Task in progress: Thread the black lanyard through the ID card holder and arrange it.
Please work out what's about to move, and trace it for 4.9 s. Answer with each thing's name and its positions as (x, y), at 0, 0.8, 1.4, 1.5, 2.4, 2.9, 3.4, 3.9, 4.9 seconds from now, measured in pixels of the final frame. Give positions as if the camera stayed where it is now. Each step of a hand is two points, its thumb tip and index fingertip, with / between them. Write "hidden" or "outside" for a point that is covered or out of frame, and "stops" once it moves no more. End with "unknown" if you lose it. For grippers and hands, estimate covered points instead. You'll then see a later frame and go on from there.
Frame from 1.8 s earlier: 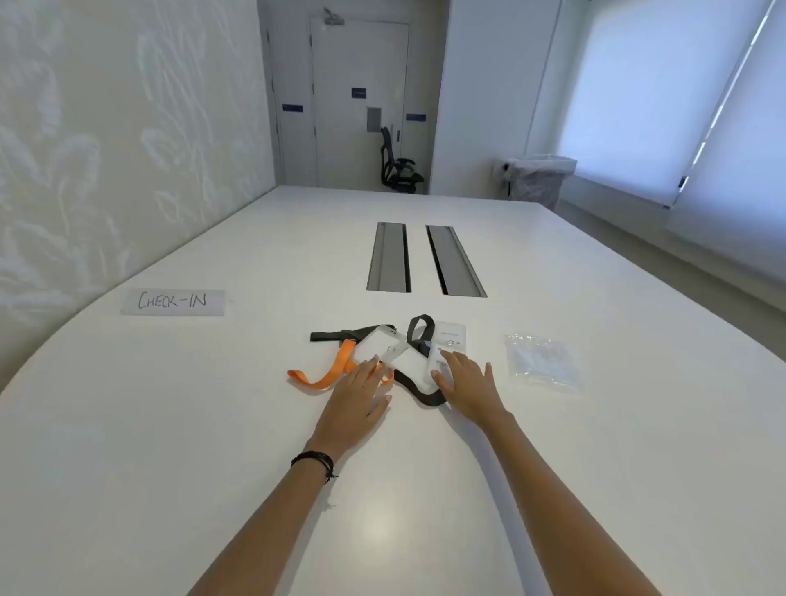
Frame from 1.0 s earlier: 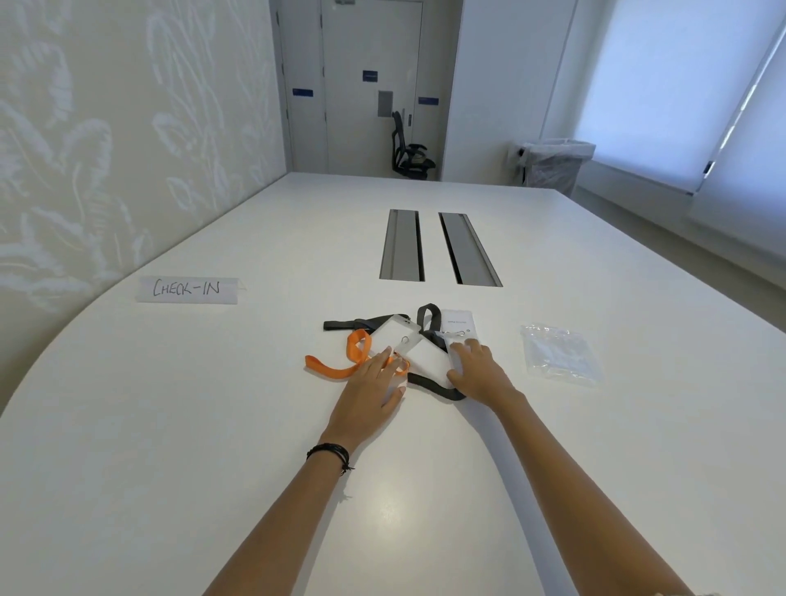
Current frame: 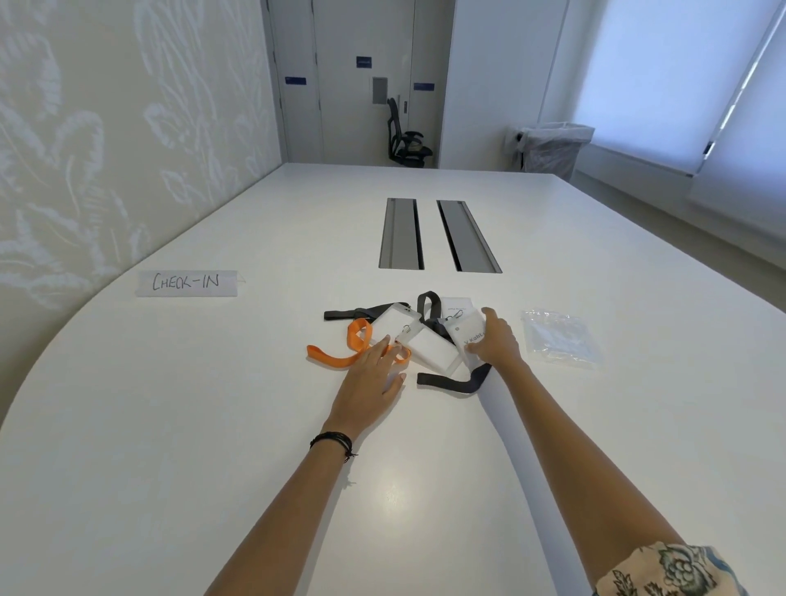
ID card holder with black lanyard: (465, 329) (463, 328) (452, 292) (462, 282) (453, 245) (436, 301) (407, 293) (399, 291) (439, 378)
left hand: (400, 370)/(399, 340) (408, 346)/(416, 346) (438, 280)/(439, 273) (446, 267)/(448, 259) (431, 220)/(441, 198) (421, 279)/(422, 266) (383, 273)/(398, 264) (376, 274)/(374, 275) (454, 365)/(449, 356)
right hand: (466, 347)/(484, 313) (477, 325)/(476, 314) (475, 308)/(469, 301) (450, 315)/(451, 305) (487, 298)/(480, 303) (472, 347)/(474, 340) (459, 365)/(460, 368) (448, 356)/(443, 359) (510, 350)/(507, 361)

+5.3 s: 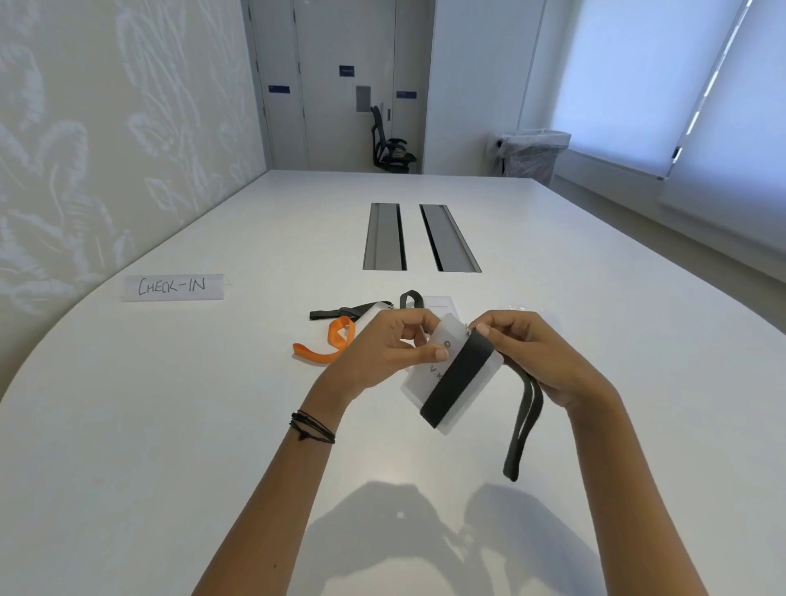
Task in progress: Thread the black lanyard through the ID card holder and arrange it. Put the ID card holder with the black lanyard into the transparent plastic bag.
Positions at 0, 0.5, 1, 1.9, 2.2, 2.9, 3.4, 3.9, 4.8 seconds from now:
ID card holder with black lanyard: (452, 374) (436, 320) (414, 308) (387, 287) (432, 299) (486, 348) (503, 434) (504, 461) (489, 449)
left hand: (448, 351)/(449, 341) (418, 296)/(424, 280) (410, 280)/(410, 270) (373, 278)/(367, 274) (415, 298)/(414, 289) (446, 345)/(461, 339) (454, 409)/(458, 391) (462, 416)/(466, 404) (451, 413)/(461, 399)
right hand: (475, 326)/(460, 341) (427, 363)/(412, 366) (417, 363)/(389, 370) (429, 335)/(413, 346) (454, 318)/(435, 313) (485, 333)/(477, 339) (492, 408)/(498, 418) (491, 421)/(512, 446) (521, 341)/(516, 344)

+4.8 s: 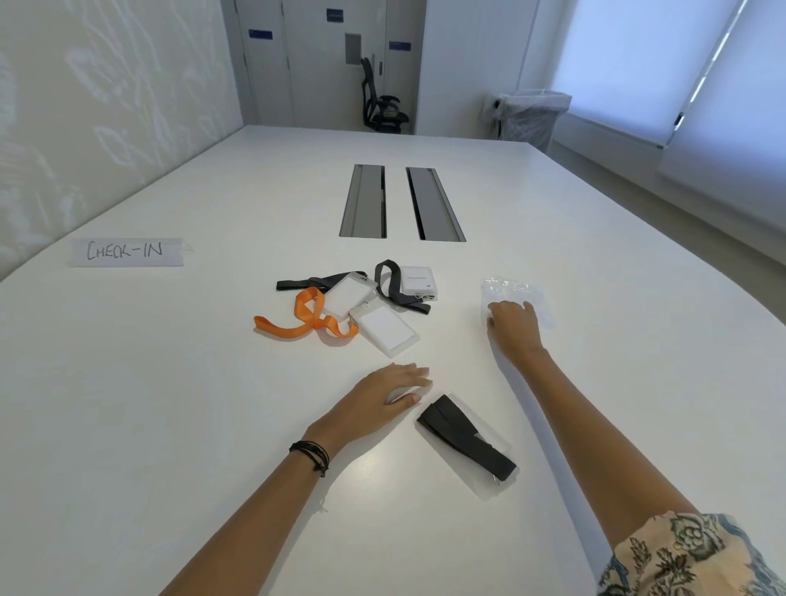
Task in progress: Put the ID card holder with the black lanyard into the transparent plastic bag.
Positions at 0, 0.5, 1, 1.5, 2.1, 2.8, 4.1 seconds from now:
transparent plastic bag: (513, 299) (476, 286) (402, 298) (396, 298) (368, 287) (362, 280) (382, 316)
left hand: (420, 393)/(433, 379) (402, 358)/(416, 352) (366, 294)/(369, 274) (372, 292)/(374, 291) (367, 278)/(381, 278) (385, 286)/(389, 293) (386, 299)/(391, 317)
right hand: (501, 317)/(496, 319) (504, 277)/(492, 271) (466, 269)/(448, 263) (450, 293)/(447, 261) (399, 301)/(389, 292) (382, 300)/(388, 286) (401, 302)/(395, 315)

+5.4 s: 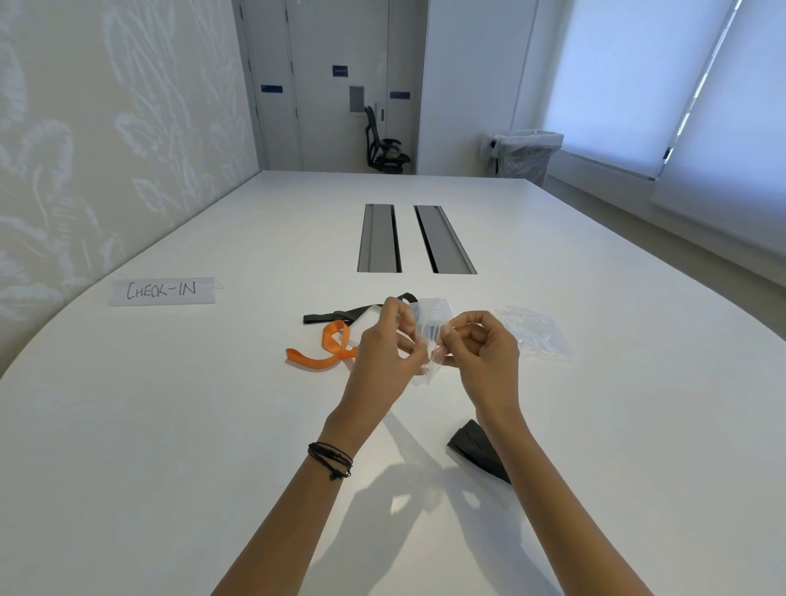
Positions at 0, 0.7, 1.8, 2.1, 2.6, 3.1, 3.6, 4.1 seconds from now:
ID card holder with black lanyard: (474, 451) (474, 451) (493, 459) (494, 462) (489, 444) (461, 366) (437, 361) (429, 361)
transparent plastic bag: (426, 334) (426, 332) (422, 350) (423, 352) (425, 360) (432, 374) (426, 374) (425, 374)
left hand: (425, 338)/(412, 324) (413, 343)/(411, 297) (391, 350)/(415, 322) (392, 349)/(416, 323) (396, 348)/(420, 334) (409, 355)/(432, 337) (414, 360)/(434, 337) (415, 353)/(431, 341)
right hand: (447, 328)/(451, 331) (442, 347)/(428, 338) (476, 457)/(494, 434) (478, 466)/(497, 449) (482, 453)/(483, 423) (471, 374)/(454, 348) (498, 389)/(461, 351) (445, 364)/(437, 329)

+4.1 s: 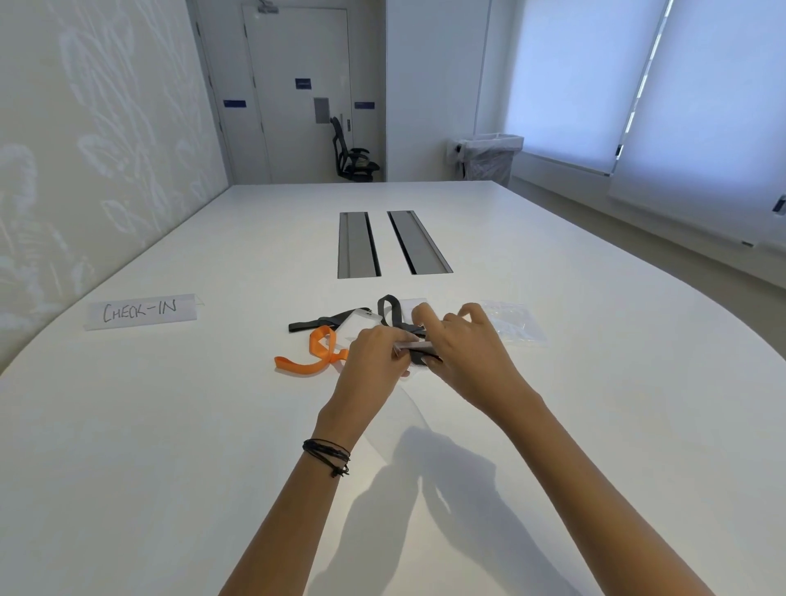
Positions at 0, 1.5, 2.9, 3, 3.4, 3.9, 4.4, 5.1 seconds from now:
ID card holder with black lanyard: (416, 351) (396, 362) (410, 386) (412, 388) (404, 388) (399, 391) (402, 400) (368, 407)
transparent plastic bag: (413, 366) (393, 360) (407, 380) (411, 381) (405, 382) (400, 385) (402, 393) (364, 401)
left hand: (403, 347)/(416, 335) (376, 334)/(398, 322) (400, 340)/(400, 340) (399, 337)/(401, 337) (395, 322)/(406, 328) (388, 316)/(403, 323) (394, 318)/(407, 325) (369, 338)/(364, 341)
right hand: (431, 355)/(421, 322) (412, 365)/(404, 335) (431, 340)/(424, 325) (421, 348)/(412, 328) (410, 359)/(404, 334) (408, 357)/(401, 334) (413, 353)/(406, 340) (396, 355)/(388, 349)

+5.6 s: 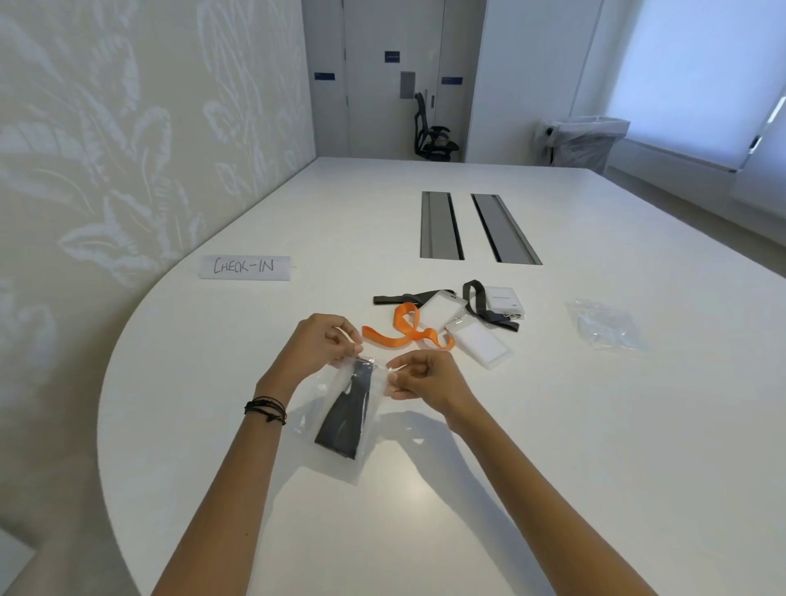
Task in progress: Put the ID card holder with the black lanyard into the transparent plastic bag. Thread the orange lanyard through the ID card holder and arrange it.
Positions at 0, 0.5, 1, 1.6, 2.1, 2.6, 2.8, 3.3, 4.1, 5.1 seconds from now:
ID card holder with black lanyard: (348, 410) (268, 420) (262, 419) stops
transparent plastic bag: (344, 408) (267, 418) stops
ID card holder with orange lanyard: (478, 340) (478, 340) (478, 340) (476, 338) (480, 341) (481, 336) (492, 320) (501, 299) (522, 296) (505, 296)
left hand: (361, 349)/(357, 346) (290, 368)/(292, 363) (287, 361)/(289, 362) (390, 334)/(393, 335) (457, 353)/(461, 340) (463, 341)/(461, 332) (471, 316)/(461, 307) (477, 290)/(470, 264) (496, 293)/(503, 268) (478, 289)/(490, 270)
right hand: (392, 379)/(389, 370) (316, 391)/(317, 383) (376, 358)/(366, 359) (485, 351)/(483, 337) (481, 357)/(501, 331) (503, 340)/(501, 326) (514, 324)/(513, 310) (535, 303)/(525, 294) (550, 297)/(542, 285) (529, 339)/(516, 340)

